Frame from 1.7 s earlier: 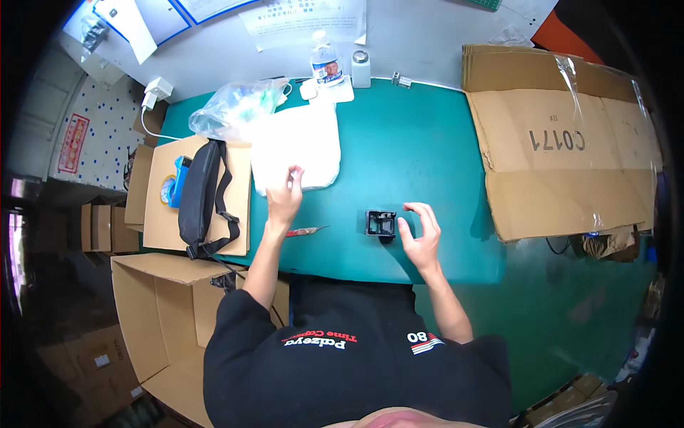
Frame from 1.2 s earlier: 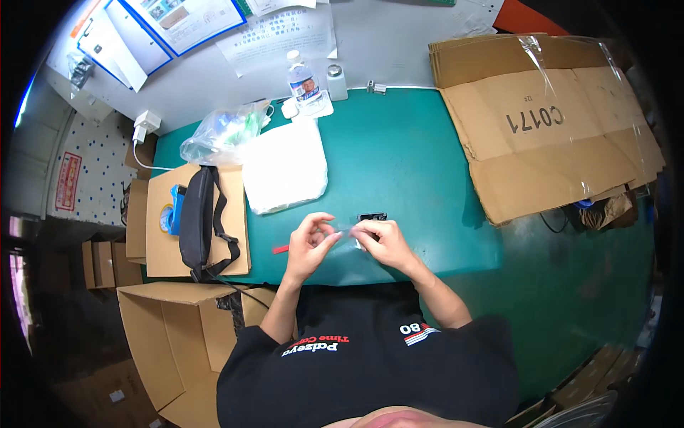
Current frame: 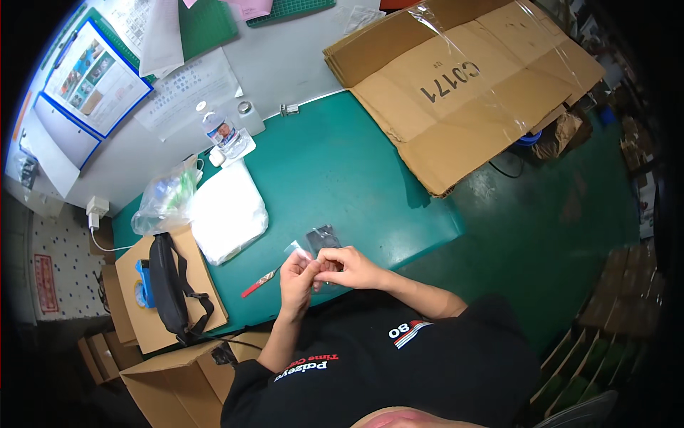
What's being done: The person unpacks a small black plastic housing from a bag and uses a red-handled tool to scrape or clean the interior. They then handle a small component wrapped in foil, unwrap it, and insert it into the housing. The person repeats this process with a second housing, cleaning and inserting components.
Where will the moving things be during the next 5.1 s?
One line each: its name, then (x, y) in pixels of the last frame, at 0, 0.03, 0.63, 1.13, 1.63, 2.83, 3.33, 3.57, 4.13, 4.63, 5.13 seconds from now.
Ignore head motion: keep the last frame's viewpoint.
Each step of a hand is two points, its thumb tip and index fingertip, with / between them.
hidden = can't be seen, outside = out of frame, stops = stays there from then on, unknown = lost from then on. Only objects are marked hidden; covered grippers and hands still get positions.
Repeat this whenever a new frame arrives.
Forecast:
black plastic housing: (323, 239) (323, 239) (323, 239) (323, 239) (323, 239) (323, 239) (323, 239) (323, 239) (340, 246) (334, 251) (324, 243)
small clear plastic bag: (307, 255) (306, 255) (314, 262) (317, 252) (322, 260) (319, 255) (325, 247) (353, 213) (341, 219) (330, 225) (324, 224)
left hand: (316, 257)/(312, 260) (315, 259)/(312, 261) (315, 258)/(309, 266) (319, 263)/(308, 272) (319, 268)/(306, 252) (301, 257)/(296, 257) (312, 238)/(303, 229) (333, 259)/(310, 215) (345, 261)/(324, 239) (326, 261)/(319, 245) (322, 253)/(307, 236)
right hand: (316, 280)/(320, 271) (317, 280)/(320, 272) (318, 267)/(323, 266) (327, 257)/(331, 251) (331, 258)/(331, 253) (332, 245)/(323, 216) (344, 242)/(318, 224) (364, 208)/(354, 194) (343, 226)/(328, 215) (346, 231)/(338, 216) (346, 229)/(344, 220)

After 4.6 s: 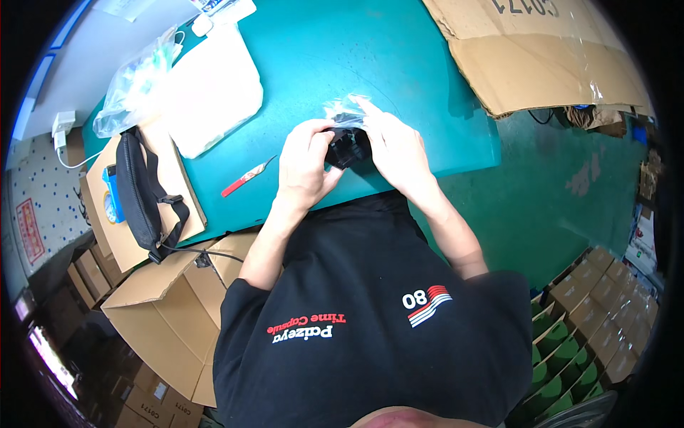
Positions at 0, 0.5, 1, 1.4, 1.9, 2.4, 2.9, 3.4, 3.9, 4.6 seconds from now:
black plastic housing: (348, 147) (338, 136) (334, 127) (347, 123) (353, 118) (348, 136) (341, 143) (343, 145) (353, 141) (351, 131)
small clear plastic bag: (348, 112) (341, 110) (335, 117) (345, 114) (346, 123) (344, 137) (337, 142) (338, 143) (353, 142) (356, 126)
left hand: (334, 157)/(331, 137) (332, 147)/(316, 123) (338, 149)/(320, 122) (329, 133)/(326, 117) (313, 144)/(308, 130) (304, 136)/(299, 132) (294, 135)/(295, 129) (317, 168)/(312, 142) (349, 163)/(350, 151) (355, 158)/(348, 126)
right hand: (369, 124)/(361, 102) (369, 122)/(370, 110) (345, 155)/(347, 146) (348, 134)/(365, 126) (366, 117)/(377, 118) (381, 133)/(358, 120) (376, 144)/(355, 129) (355, 145)/(349, 137) (358, 165)/(363, 124) (363, 145)/(361, 131)

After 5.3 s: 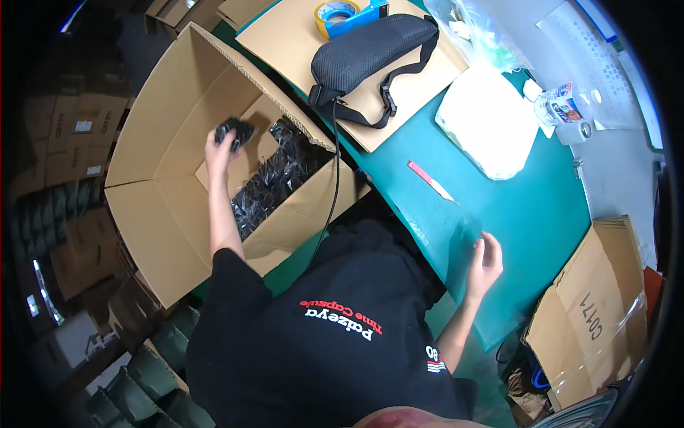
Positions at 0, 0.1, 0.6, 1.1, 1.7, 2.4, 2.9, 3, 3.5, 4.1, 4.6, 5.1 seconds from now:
black plastic housing: (235, 133) (244, 143) (273, 140) hidden hidden hidden hidden hidden hidden hidden hidden hidden
small clear plastic bag: (235, 133) (244, 143) (273, 140) hidden hidden hidden hidden hidden hidden hidden hidden hidden
red-handled knife: (432, 182) (432, 182) (432, 182) (432, 182) (432, 182) (438, 192) (464, 223) (461, 224) (450, 238) stops
black plastic housing: hidden hidden hidden (550, 178) (541, 114) (500, 228) (473, 249) (474, 250) (472, 247) stops
left hand: (233, 130)/(226, 128) (245, 138)/(234, 138) (266, 134)/(263, 132) (226, 101)/(224, 99) (429, 184)/(444, 175) (430, 195)/(432, 190) (460, 222)/(463, 216) (456, 224)/(459, 218) (444, 235)/(457, 231) (443, 234)/(452, 230) stops
right hand: (481, 241)/(483, 234) (480, 240)/(482, 234) (472, 247)/(474, 242) (471, 237)/(474, 233) (529, 124)/(555, 114) (483, 247)/(493, 250) (450, 244)/(482, 233) (450, 248)/(479, 231) (443, 243)/(475, 228) stops

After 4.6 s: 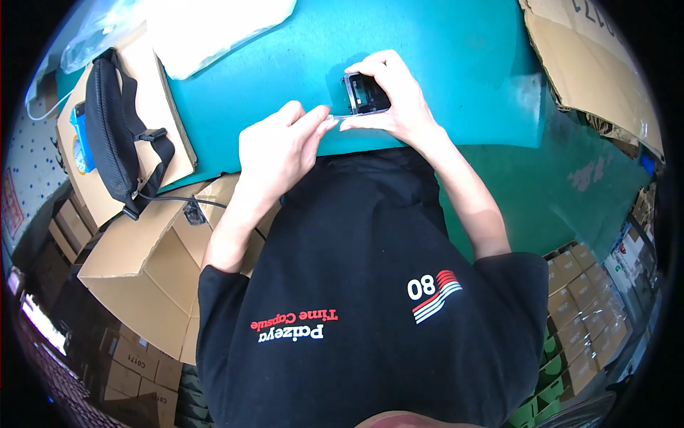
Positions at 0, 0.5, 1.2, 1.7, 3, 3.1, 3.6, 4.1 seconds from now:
red-handled knife: (333, 118) (337, 118) (329, 86) (333, 89) (354, 120) (354, 121) (361, 129) (349, 165)
black plastic housing: (366, 92) (365, 92) (367, 92) (368, 93) (385, 155) (386, 156) (391, 155) (399, 151)
left hand: (327, 121)/(326, 111) (330, 121)/(329, 109) (322, 92)/(319, 83) (323, 92)/(319, 84) (332, 128)/(349, 102) (334, 130)/(352, 104) (345, 139)/(358, 112) (320, 177)/(320, 158)
right hand: (341, 126)/(348, 72) (341, 125)/(347, 71) (342, 123)/(361, 69) (344, 123)/(364, 68) (411, 200)/(380, 90) (413, 201)/(379, 90) (424, 194)/(383, 92) (408, 232)/(421, 99)

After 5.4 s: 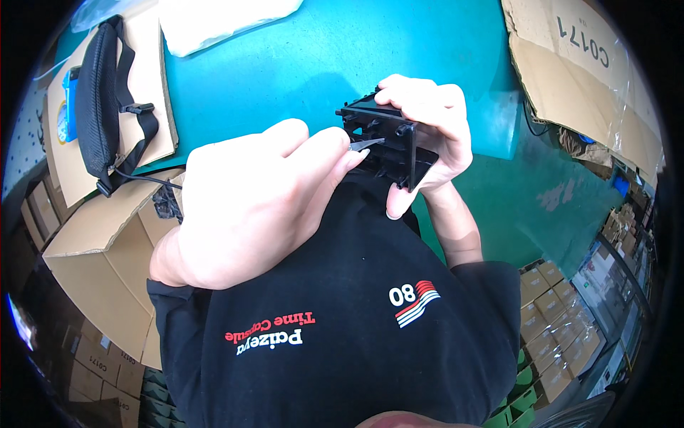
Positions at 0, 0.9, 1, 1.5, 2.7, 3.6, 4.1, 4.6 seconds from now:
red-handled knife: (359, 146) (329, 124) (336, 128) (338, 127) (323, 138) (296, 174) (299, 177) (257, 112)
black plastic housing: (385, 139) (397, 101) (388, 105) (386, 108) (393, 112) (380, 142) (374, 143) (377, 83)
left hand: (333, 159)/(331, 150) (316, 131)/(331, 97) (320, 134)/(335, 102) (326, 135)/(337, 103) (339, 158)/(328, 94) (313, 163)/(337, 118) (314, 157)/(339, 122) (274, 102)/(267, 94)
right hand: (370, 217)/(400, 108) (466, 82)/(383, 63) (445, 73)/(369, 64) (441, 71)/(364, 69) (454, 77)/(355, 67) (358, 170)/(384, 80) (355, 170)/(373, 83) (359, 113)/(375, 58)

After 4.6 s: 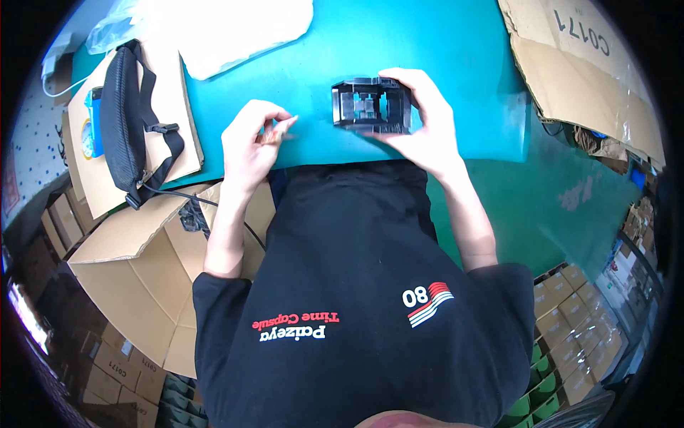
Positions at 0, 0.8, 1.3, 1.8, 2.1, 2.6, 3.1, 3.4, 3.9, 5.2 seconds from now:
red-handled knife: (277, 131) (263, 98) stops
black plastic housing: (371, 105) (369, 86) (376, 85) (384, 80) stops
small clear plastic bag: hidden hidden hidden hidden hidden (239, 17) (321, 92) (335, 70) (329, 58) (353, 59)
left hand: (292, 121)/(284, 114) (346, 125)/(337, 87) (276, 49)/(261, 34) (264, 23)/(248, 12) (258, 24)/(244, 9) (244, 32)/(242, 20) (314, 77)/(308, 55) (285, 71)/(289, 61) (355, 57)/(337, 62) (313, 48)/(316, 35)
right hand: (370, 128)/(379, 75) (360, 106)/(365, 62) (363, 108)/(375, 58) (392, 92)/(404, 59) (397, 88)/(406, 62) (405, 84)/(414, 62) (323, 79)/(325, 18) (364, 31)/(355, 39) (322, 87)/(343, 61) (393, 51)/(388, 40)

